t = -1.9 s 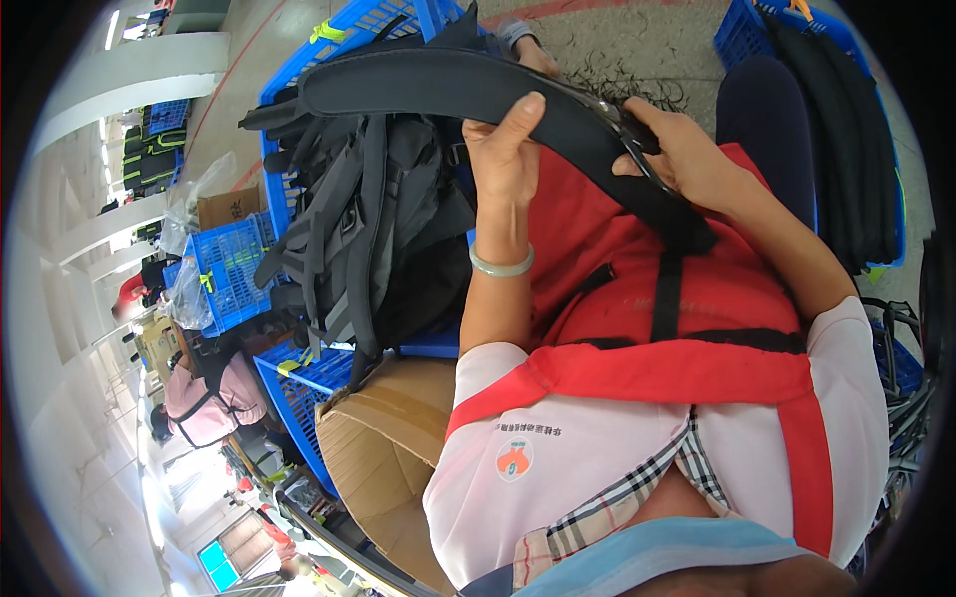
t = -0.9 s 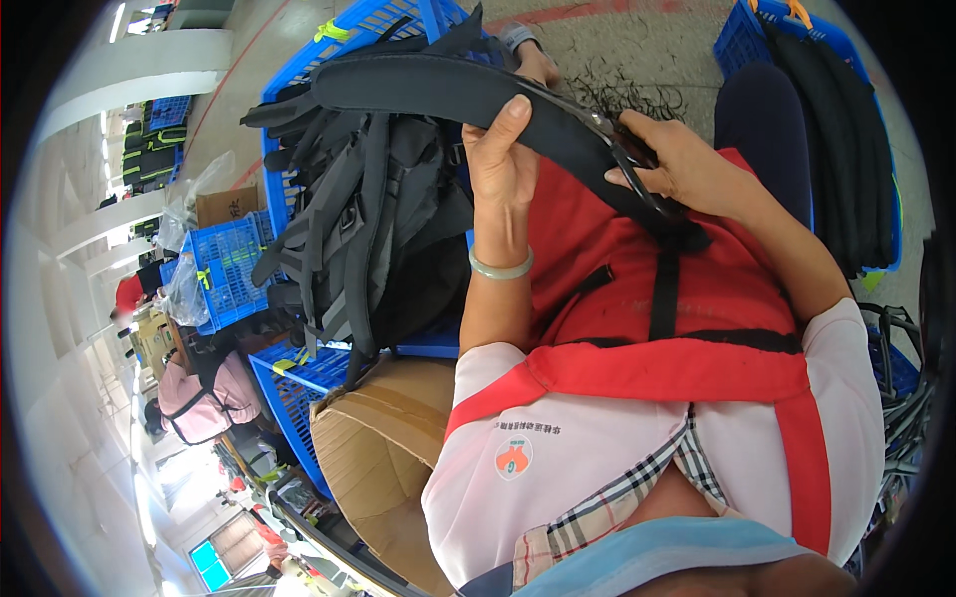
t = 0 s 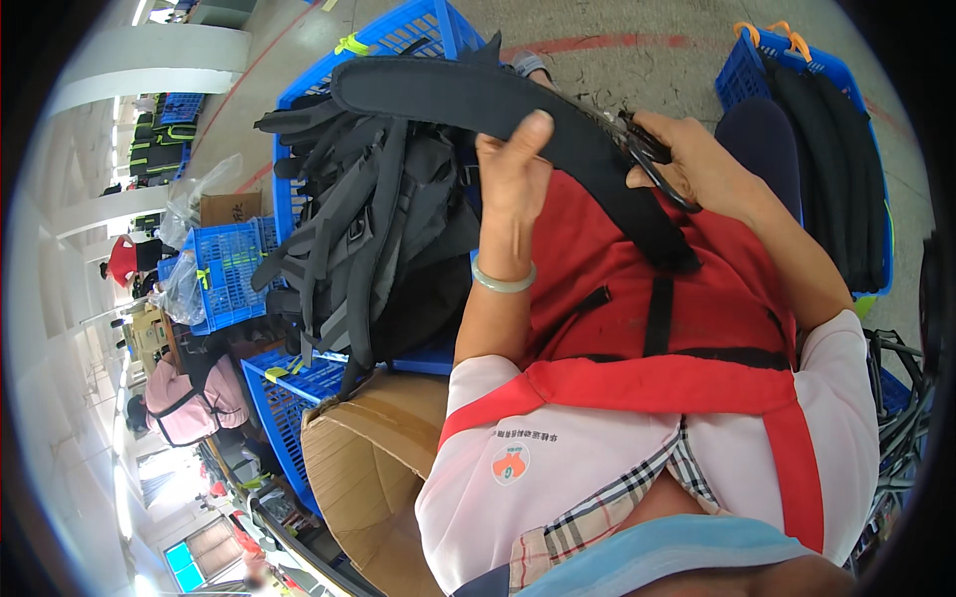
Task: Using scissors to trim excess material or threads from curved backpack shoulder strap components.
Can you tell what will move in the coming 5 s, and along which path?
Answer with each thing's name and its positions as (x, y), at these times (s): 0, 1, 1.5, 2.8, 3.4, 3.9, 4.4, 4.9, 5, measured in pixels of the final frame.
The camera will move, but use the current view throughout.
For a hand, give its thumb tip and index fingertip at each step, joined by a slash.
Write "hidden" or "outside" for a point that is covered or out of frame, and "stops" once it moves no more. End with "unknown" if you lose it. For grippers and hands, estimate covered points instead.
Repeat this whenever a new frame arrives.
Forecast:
black curved padded shoulder strap: (518, 107) (522, 110) (519, 111) (646, 124) (617, 136) (632, 146) (637, 149) (649, 162) (656, 165)
black-handled metal scissors: (627, 137) (626, 138) (630, 136) (678, 74) (672, 109) (685, 136) (692, 141) (717, 151) (723, 152)
left hand: (554, 121)/(540, 99) (557, 121)/(536, 99) (559, 121)/(533, 99) (663, 174)/(660, 166) (603, 111)/(602, 96) (621, 115)/(618, 100) (628, 118)/(627, 103) (653, 136)/(653, 121) (662, 140)/(661, 125)
right hand: (623, 187)/(647, 152) (623, 196)/(635, 140) (629, 203)/(635, 138) (643, 94)/(654, 84) (667, 142)/(683, 116) (685, 187)/(702, 141) (698, 191)/(709, 152) (724, 196)/(735, 164) (726, 189)/(739, 162)

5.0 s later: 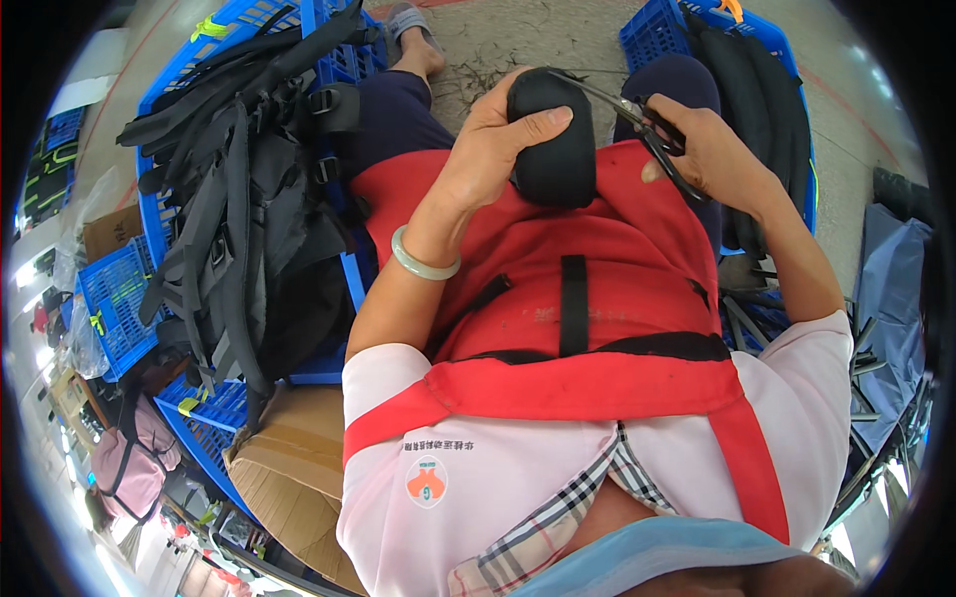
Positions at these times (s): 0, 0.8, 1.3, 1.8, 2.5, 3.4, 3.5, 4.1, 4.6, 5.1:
black curved padded shoulder strap: (554, 142) (581, 166) (588, 178) (593, 187) (589, 193) (543, 133) (565, 125) (462, 31) (371, 86) (348, 80)
black-handled metal scissors: (639, 121) (674, 125) (686, 122) (693, 115) (677, 106) (598, 131) (600, 102) (702, 98) (605, 72) (525, 106)
left hand: (564, 112)/(564, 91) (606, 146)/(610, 127) (615, 167)/(628, 142) (622, 179)/(635, 158) (617, 189)/(633, 166) (536, 101)/(542, 93) (565, 100)/(570, 90) (573, 90)/(581, 54) (471, 105)/(456, 85) (476, 121)/(461, 90)
right hand: (641, 164)/(658, 133) (680, 176)/(696, 129) (698, 166)/(716, 120) (706, 150)/(711, 100) (713, 140)/(697, 89) (581, 168)/(605, 148) (583, 137)/(599, 112) (640, 84)/(625, 112) (552, 96)/(562, 90) (495, 152)/(509, 137)

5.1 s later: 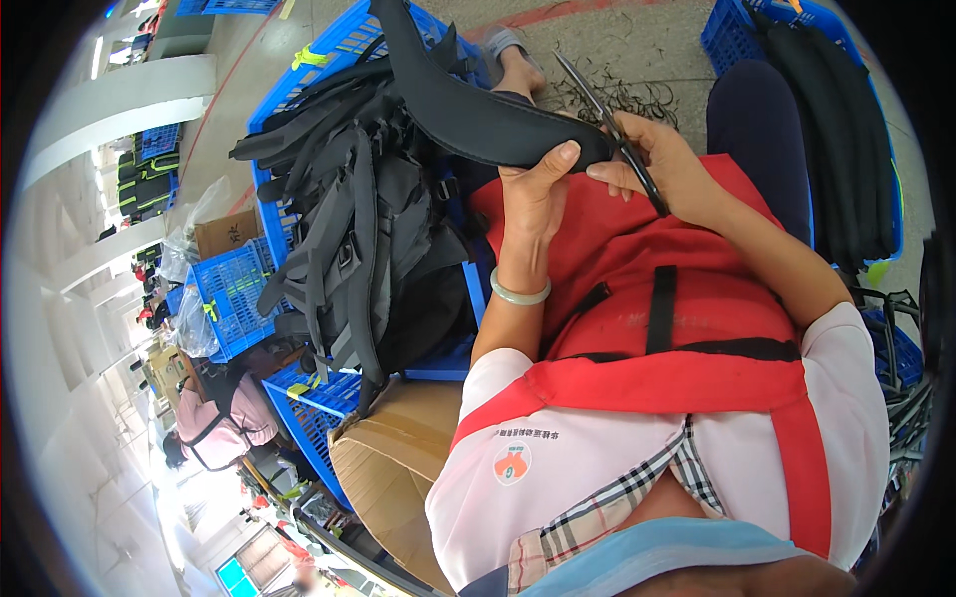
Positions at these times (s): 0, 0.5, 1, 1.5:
black curved padded shoulder strap: (456, 113) (462, 116) (472, 126) (472, 128)
black-handled metal scissors: (612, 130) (644, 170) (638, 181) (630, 178)
left hand: (572, 147)/(555, 118) (565, 149)/(540, 123) (569, 166)/(551, 145) (579, 174)/(562, 155)
right hand: (591, 174)/(603, 159) (658, 244)/(656, 177) (651, 240)/(655, 188) (644, 239)/(647, 173)

